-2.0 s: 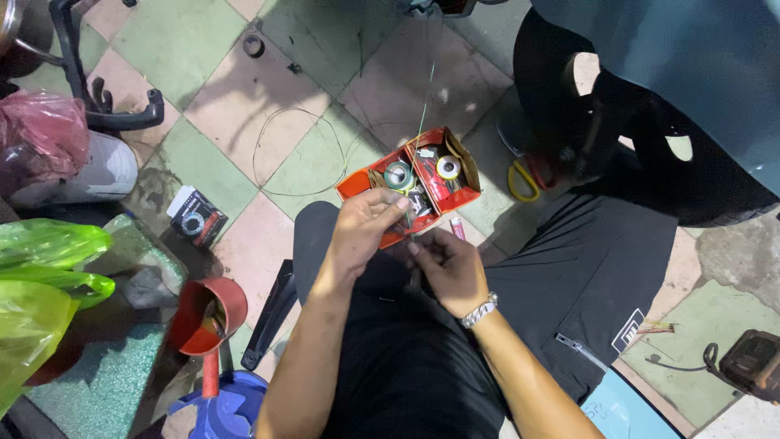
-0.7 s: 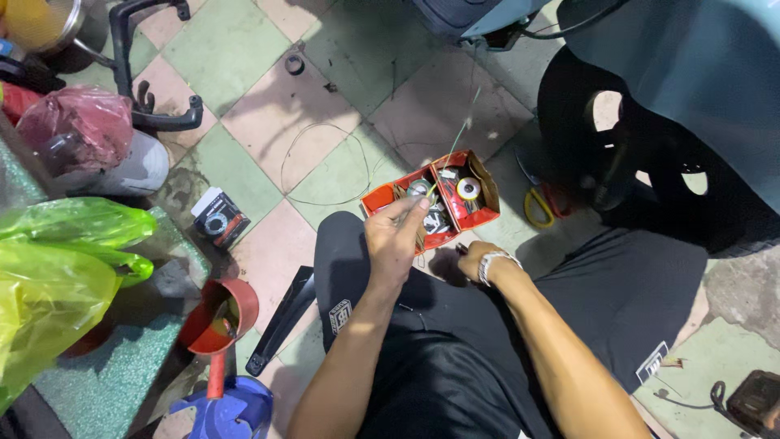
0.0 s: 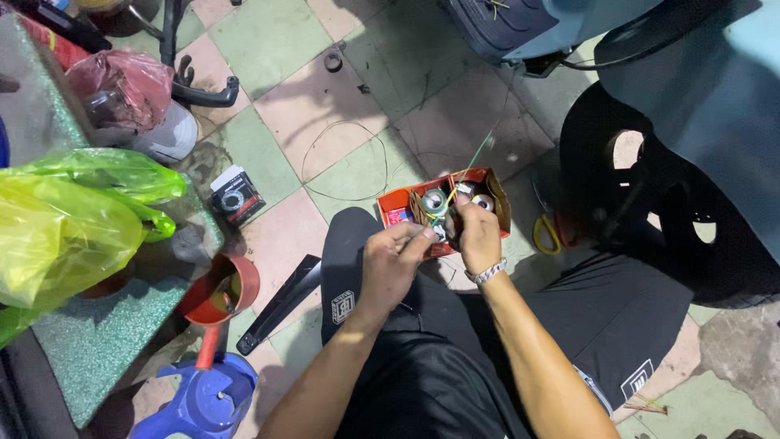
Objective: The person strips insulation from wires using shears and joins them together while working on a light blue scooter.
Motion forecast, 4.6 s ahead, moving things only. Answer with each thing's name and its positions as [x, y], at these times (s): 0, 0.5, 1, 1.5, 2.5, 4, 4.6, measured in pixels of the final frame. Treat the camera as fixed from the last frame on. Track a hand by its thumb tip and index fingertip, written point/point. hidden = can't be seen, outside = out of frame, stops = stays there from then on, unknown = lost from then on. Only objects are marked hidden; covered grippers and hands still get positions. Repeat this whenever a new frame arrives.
thin green wire: [451, 196] [466, 209] [466, 209] [464, 213] [463, 211] [463, 212] [557, 274]
red lighter: [457, 210] [465, 226] [466, 229] [466, 231] [468, 229] [478, 223] [593, 301]
left hand: [430, 232]/[434, 240] [451, 250]/[452, 260] [450, 251]/[453, 259] [449, 247]/[454, 258] [446, 247]/[451, 258] [447, 247]/[451, 259] [427, 307]/[423, 300]
right hand: [459, 200]/[452, 226] [449, 215]/[458, 224] [448, 217]/[458, 223] [449, 218]/[460, 223] [451, 219]/[461, 214] [461, 219]/[458, 222] [567, 295]/[553, 294]

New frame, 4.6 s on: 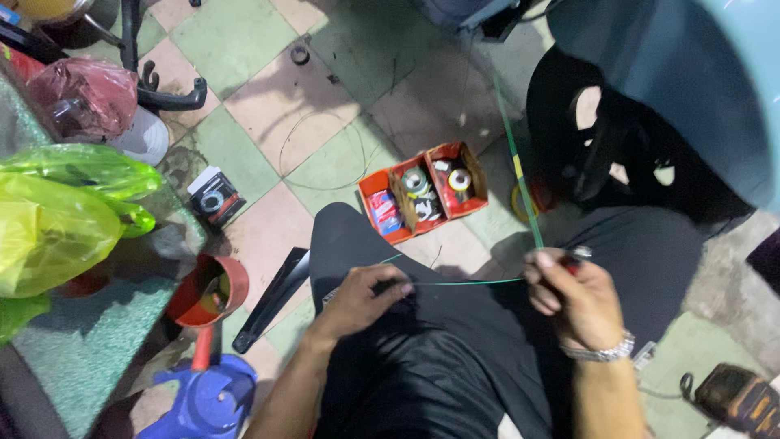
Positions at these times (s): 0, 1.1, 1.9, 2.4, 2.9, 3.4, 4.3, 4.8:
thin green wire: [534, 238] [663, 319] [620, 285] [615, 229] [765, 204] hidden hidden hidden
red lighter: [573, 260] hidden [712, 380] [598, 339] outside hidden hidden hidden
black throttle grip with cable: hidden [477, 312] [514, 289] [540, 293] [583, 300] hidden hidden hidden
left hand: [410, 289]/[406, 284] [454, 295]/[452, 293] [521, 310]/[509, 333] [577, 278]/[572, 317] [626, 269]/[596, 301] unknown
right hand: [547, 257]/[534, 259] [690, 431]/[685, 436] [660, 373]/[656, 374] [542, 328]/[544, 295] outside unknown

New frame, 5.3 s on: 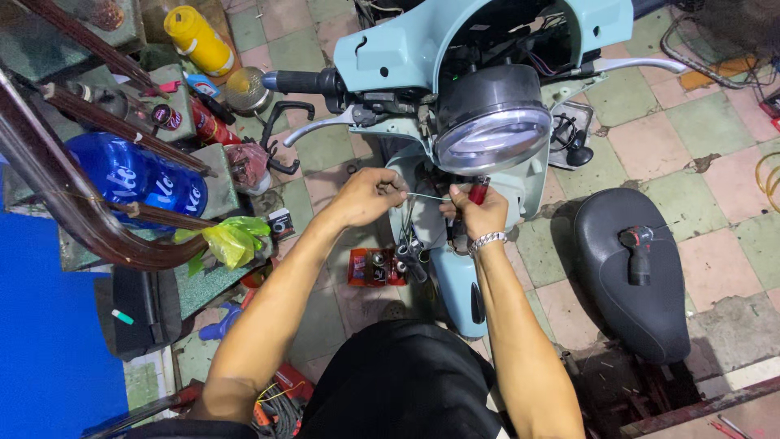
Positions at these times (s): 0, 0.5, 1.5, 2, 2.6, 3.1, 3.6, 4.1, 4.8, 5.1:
thin green wire: [425, 196] [459, 196] [362, 259] [336, 277] [353, 274] [356, 277] [361, 276] [363, 276] [389, 265] [408, 253]
red lighter: [478, 193] [445, 241] [400, 306] [383, 286] [371, 271] stops
shears with yellow and red handles: [405, 271] [405, 271] [405, 271] [405, 271] [436, 248] [411, 274] [392, 297] [389, 289] [410, 301] [418, 305]
black throttle grip with cable: [412, 262] [411, 264] [333, 352] [367, 306] [384, 292] [388, 284] [390, 279] [386, 277] [387, 290] [387, 290]
left hand: [404, 194]/[401, 192] [387, 232]/[388, 230] [308, 332]/[309, 329] [336, 304]/[337, 306] [361, 290]/[362, 293] [365, 281]/[367, 283] [372, 279]/[373, 280] [374, 279]/[375, 280] [406, 259]/[407, 257] [428, 255]/[431, 256]
right hand: [453, 187]/[456, 189] [517, 175]/[515, 176] [412, 317]/[414, 318] [396, 295]/[404, 294] [426, 257]/[437, 253] [409, 283]/[415, 280] [393, 297]/[395, 307] [388, 287]/[391, 298] [412, 301]/[420, 297] [419, 314]/[423, 307]

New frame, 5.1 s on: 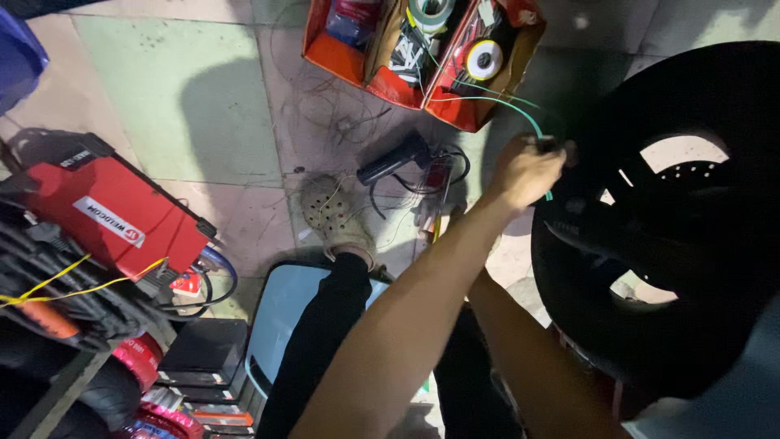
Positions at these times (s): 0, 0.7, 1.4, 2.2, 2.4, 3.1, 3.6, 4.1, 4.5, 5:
thin green wire: [506, 106] [416, 381] outside outside outside outside hidden hidden hidden hidden
shears with yellow and red handles: [439, 219] [513, 267] [513, 267] [513, 267] [513, 267] [513, 267] hidden hidden hidden hidden
left hand: [561, 156]/[560, 158] outside outside outside outside outside unknown
right hand: [429, 235]/[444, 223] outside/[491, 421] outside outside outside outside unknown

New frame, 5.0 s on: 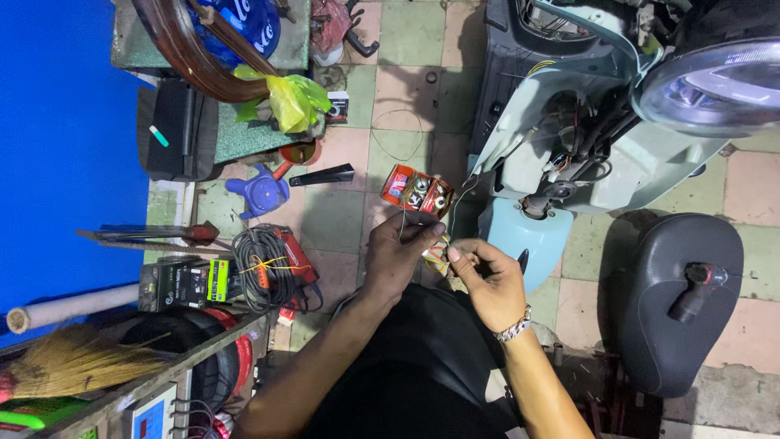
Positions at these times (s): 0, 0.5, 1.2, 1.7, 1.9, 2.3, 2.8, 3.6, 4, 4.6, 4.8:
thin green wire: [450, 229] [450, 228] [449, 229] [448, 229] [448, 229] [447, 230] [443, 235] [441, 232] [441, 231] [413, 212] [368, 193]
left hand: [439, 229]/[436, 222] [438, 228]/[435, 219] [435, 226]/[430, 214] [432, 228]/[428, 216] [432, 228]/[427, 219] [432, 230]/[429, 219] [435, 233]/[429, 223] [434, 228]/[424, 208] [439, 233]/[430, 212] [392, 188]/[394, 197] [379, 187]/[384, 190]
right hand: [451, 254]/[449, 251] [449, 253]/[447, 251] [446, 251]/[444, 250] [447, 248]/[443, 250] [447, 248]/[442, 251] [449, 248]/[441, 251] [446, 250]/[441, 247] [441, 247]/[439, 248] [439, 245]/[438, 241] [431, 220]/[435, 212] [434, 240]/[440, 225]

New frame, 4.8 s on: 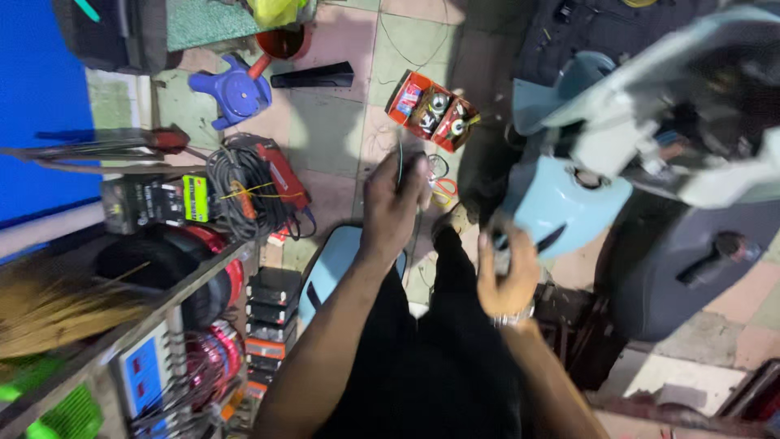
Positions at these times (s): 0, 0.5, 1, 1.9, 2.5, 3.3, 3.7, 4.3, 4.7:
thin green wire: [401, 165] [401, 126] [429, 126] [470, 122] [468, 126] [468, 124] [467, 126] [474, 122] [469, 120]
shears with yellow and red handles: [442, 187] [457, 185] [460, 213] [491, 154] [491, 153] [493, 155] [492, 156] [494, 160] [490, 162]
left hand: [420, 159]/[425, 162] [411, 140]/[415, 135] [438, 130]/[439, 128] [478, 131]/[479, 127] [478, 133]/[478, 130] [478, 131]/[483, 131] [478, 135]/[484, 135] [478, 129]/[478, 138] [476, 130]/[470, 138]
right hand: [483, 235]/[495, 216] [452, 203]/[457, 184] [456, 210]/[460, 201] [478, 159]/[492, 145] [479, 158]/[491, 145] [481, 153]/[496, 145] [481, 152]/[495, 144] [477, 163]/[478, 157] [478, 160]/[489, 152]

